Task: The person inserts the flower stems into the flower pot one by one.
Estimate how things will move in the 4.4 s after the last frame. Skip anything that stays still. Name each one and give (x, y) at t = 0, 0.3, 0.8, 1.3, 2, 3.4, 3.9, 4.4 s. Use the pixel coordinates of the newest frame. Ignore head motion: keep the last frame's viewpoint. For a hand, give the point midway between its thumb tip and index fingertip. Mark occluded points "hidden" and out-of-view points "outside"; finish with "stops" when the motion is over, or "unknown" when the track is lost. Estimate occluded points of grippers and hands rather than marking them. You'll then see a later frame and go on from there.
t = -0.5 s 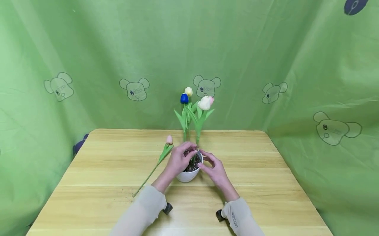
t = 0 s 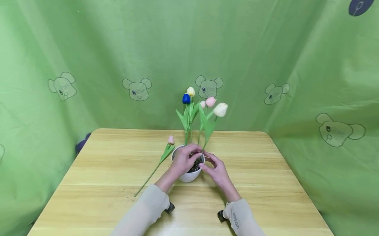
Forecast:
white artificial tulip: (210, 131) (208, 130) (199, 125) (208, 132) (208, 133) (198, 124) stops
left hand: (211, 151) (209, 150) (206, 149) (210, 152) (209, 153) (205, 148) (204, 146) (181, 144)

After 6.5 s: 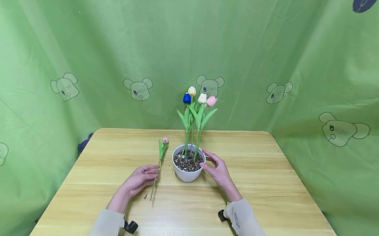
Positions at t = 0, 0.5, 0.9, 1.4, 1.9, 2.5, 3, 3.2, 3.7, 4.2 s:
pink artificial tulip: (160, 159) (155, 147) (153, 138) (158, 123) (166, 115) (175, 123) (181, 127) (180, 128) (188, 135) (186, 133)
left hand: (167, 170) (166, 164) (167, 159) (175, 149) (184, 139) (191, 144) (193, 148) (193, 148) (195, 153) (195, 152)

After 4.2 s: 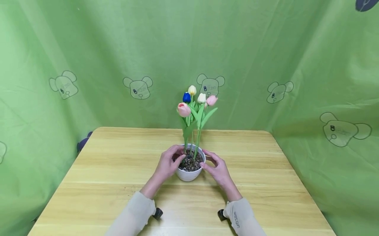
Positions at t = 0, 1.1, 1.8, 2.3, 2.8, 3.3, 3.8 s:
pink artificial tulip: (186, 132) (180, 132) (187, 135) (185, 133) (186, 128) (187, 123) (187, 123)

